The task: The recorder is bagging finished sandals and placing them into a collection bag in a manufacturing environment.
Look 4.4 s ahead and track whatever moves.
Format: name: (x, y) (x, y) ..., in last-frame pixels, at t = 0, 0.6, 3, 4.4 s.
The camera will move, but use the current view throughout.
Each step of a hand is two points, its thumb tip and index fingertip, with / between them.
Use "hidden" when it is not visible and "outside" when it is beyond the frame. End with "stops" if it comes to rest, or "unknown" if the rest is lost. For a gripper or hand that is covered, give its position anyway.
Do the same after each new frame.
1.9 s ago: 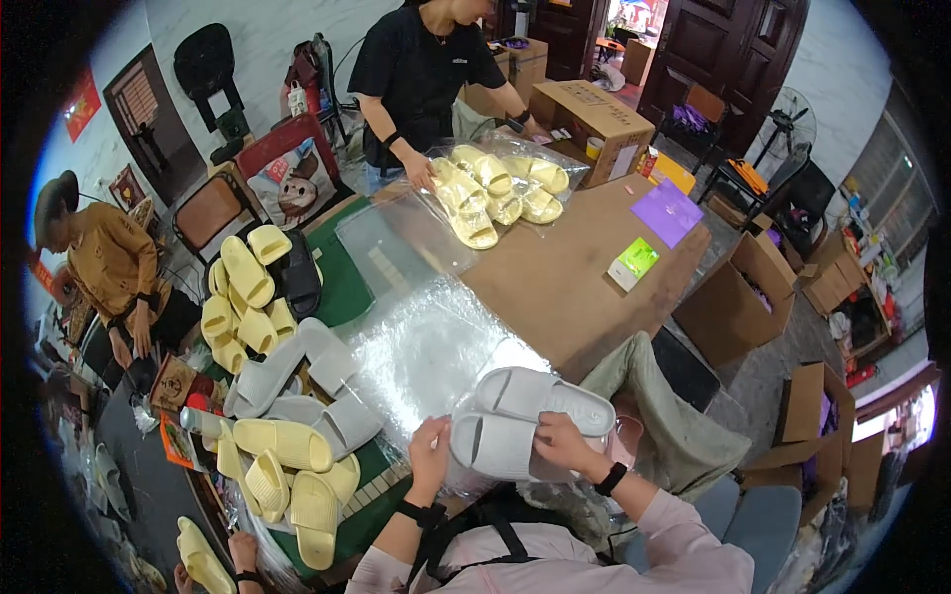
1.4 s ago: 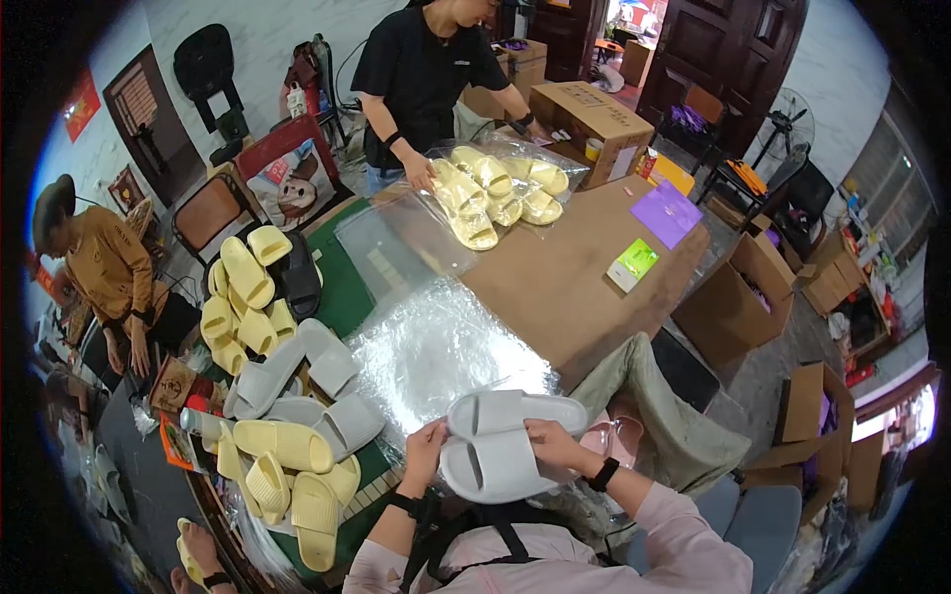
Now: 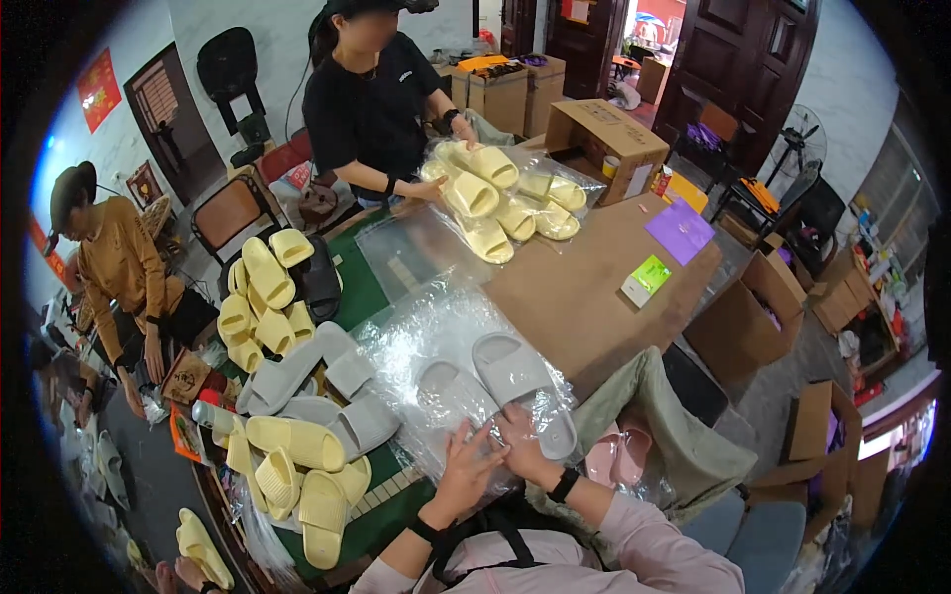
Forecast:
pair of gray sandals: (495, 394) (482, 400) (628, 477) (628, 477)
clear plastic bag: (473, 386) (464, 412) (625, 476) (625, 476)
left hand: (494, 466)/(511, 453) (503, 479)/(513, 467) (259, 471)/(254, 458) (283, 477)/(257, 467)
right hand: (491, 435)/(496, 418) (474, 430)/(471, 411) (604, 416)/(610, 406) (375, 447)/(367, 431)

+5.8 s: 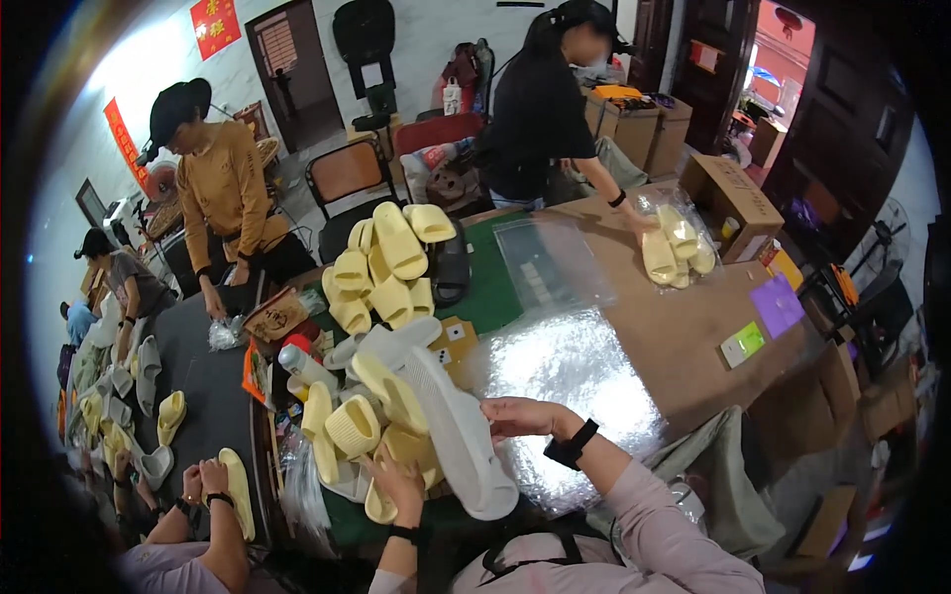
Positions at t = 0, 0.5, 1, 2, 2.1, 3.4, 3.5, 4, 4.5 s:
pair of gray sandals: (458, 428) (498, 421) (551, 397) (569, 421) (571, 423) (632, 495) (633, 499) (615, 517) (606, 506)
left hand: (415, 460)/(384, 443) (506, 510)/(506, 488) (558, 452)/(546, 438) (538, 465)/(529, 448) (544, 470)/(534, 453) (549, 458)/(545, 448) (553, 453)/(546, 447) (551, 467)/(541, 461) (542, 441)/(543, 438)
right hand: (480, 417)/(468, 426) (532, 402)/(489, 400) (589, 404)/(559, 389) (572, 421)/(578, 412) (574, 422)/(579, 414) (643, 495)/(638, 484) (645, 500)/(639, 489) (626, 514)/(618, 512) (618, 503)/(609, 494)

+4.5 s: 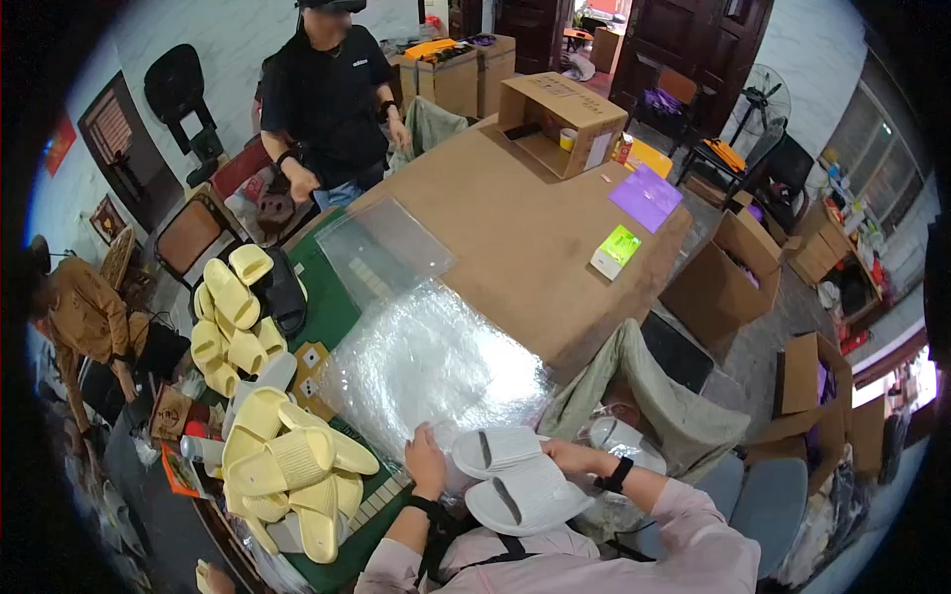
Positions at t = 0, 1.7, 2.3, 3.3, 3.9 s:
pair of gray sandals: (519, 478) (530, 470) (516, 464) (502, 442) (487, 398)
left hand: (429, 435)/(429, 430) (417, 437)/(412, 422) (426, 425)/(415, 411) (430, 419)/(428, 406) (488, 450)/(491, 424)
right hand: (533, 470)/(520, 463) (544, 465)/(532, 459) (529, 460)/(516, 450) (512, 437)/(502, 430) (478, 420)/(483, 406)

